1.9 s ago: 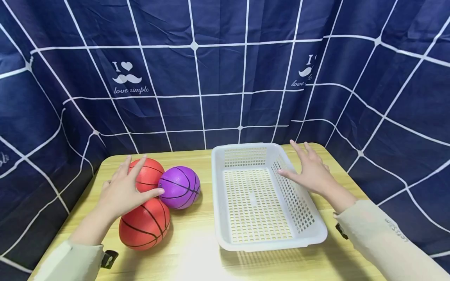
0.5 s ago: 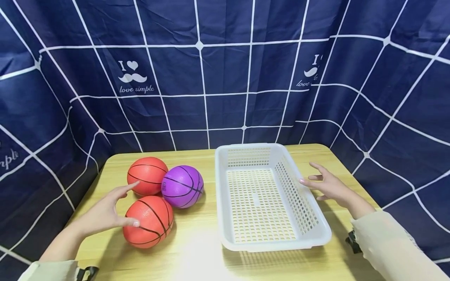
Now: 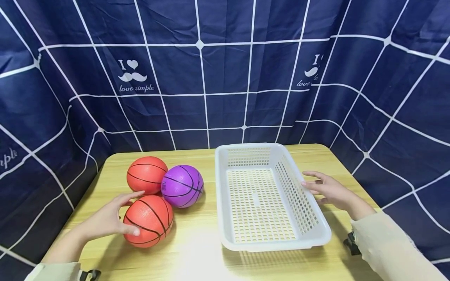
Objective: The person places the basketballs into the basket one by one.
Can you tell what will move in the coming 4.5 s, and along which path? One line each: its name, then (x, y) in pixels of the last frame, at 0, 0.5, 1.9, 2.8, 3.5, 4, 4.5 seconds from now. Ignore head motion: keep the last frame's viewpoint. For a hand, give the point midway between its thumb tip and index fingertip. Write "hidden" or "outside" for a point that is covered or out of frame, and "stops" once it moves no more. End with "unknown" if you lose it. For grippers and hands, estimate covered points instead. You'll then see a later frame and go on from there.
red basketball: (148, 222) (148, 221) (149, 184) (216, 155) (253, 153) (264, 156) (268, 164)
left hand: (147, 213) (148, 215) (147, 177) (216, 149) (257, 145) (270, 149) (274, 157)

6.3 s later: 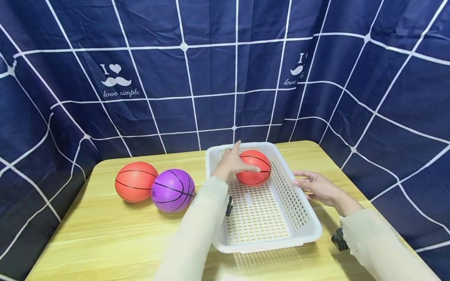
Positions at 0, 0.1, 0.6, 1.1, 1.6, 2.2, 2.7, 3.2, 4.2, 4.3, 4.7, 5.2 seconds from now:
purple basketball: (173, 190) (173, 190) (173, 190) (173, 190) (173, 190) (171, 191) (172, 191) (172, 188) (221, 167) (230, 169) (253, 180) (269, 199)
left hand: (256, 153) (253, 150) (228, 140) (203, 144) (184, 164) (178, 184) (177, 188) (177, 182) (225, 161) (232, 163) (257, 174) (274, 192)

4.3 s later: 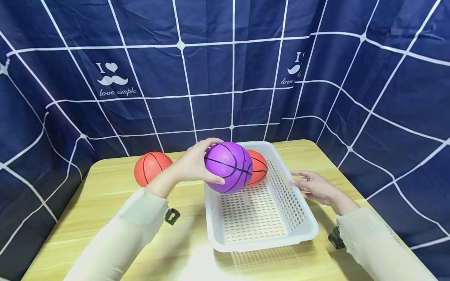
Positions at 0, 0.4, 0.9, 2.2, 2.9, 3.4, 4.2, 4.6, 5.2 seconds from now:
purple basketball: (228, 167) (251, 178) (266, 198) (274, 211) (271, 209) (259, 207) (243, 201) stops
left hand: (229, 162) (254, 173) (271, 191) (278, 204) (277, 203) (271, 194) (234, 163) (202, 148) (161, 142)

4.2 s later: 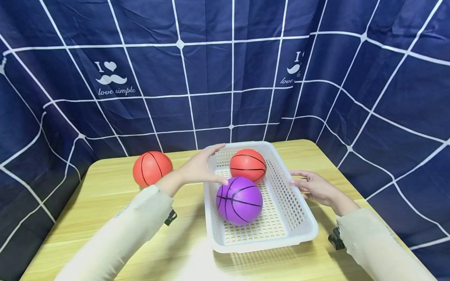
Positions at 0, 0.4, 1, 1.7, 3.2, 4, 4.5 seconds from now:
red basketball: (153, 170) (153, 170) (153, 170) (153, 170) (150, 166) (189, 144) (212, 149)
left hand: (233, 163) (202, 148) (160, 141) (144, 159) (146, 161) (186, 139) (211, 144)

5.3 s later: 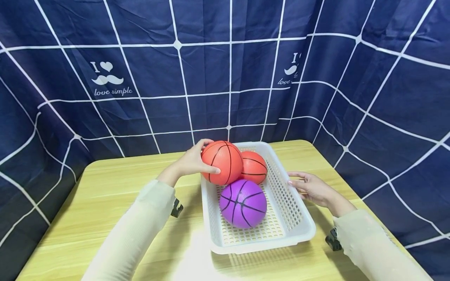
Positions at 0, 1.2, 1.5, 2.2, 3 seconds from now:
red basketball: (221, 162) (225, 170) (226, 170) (226, 172) (226, 174)
left hand: (222, 156) (224, 166) (225, 168) (223, 175) (223, 178)

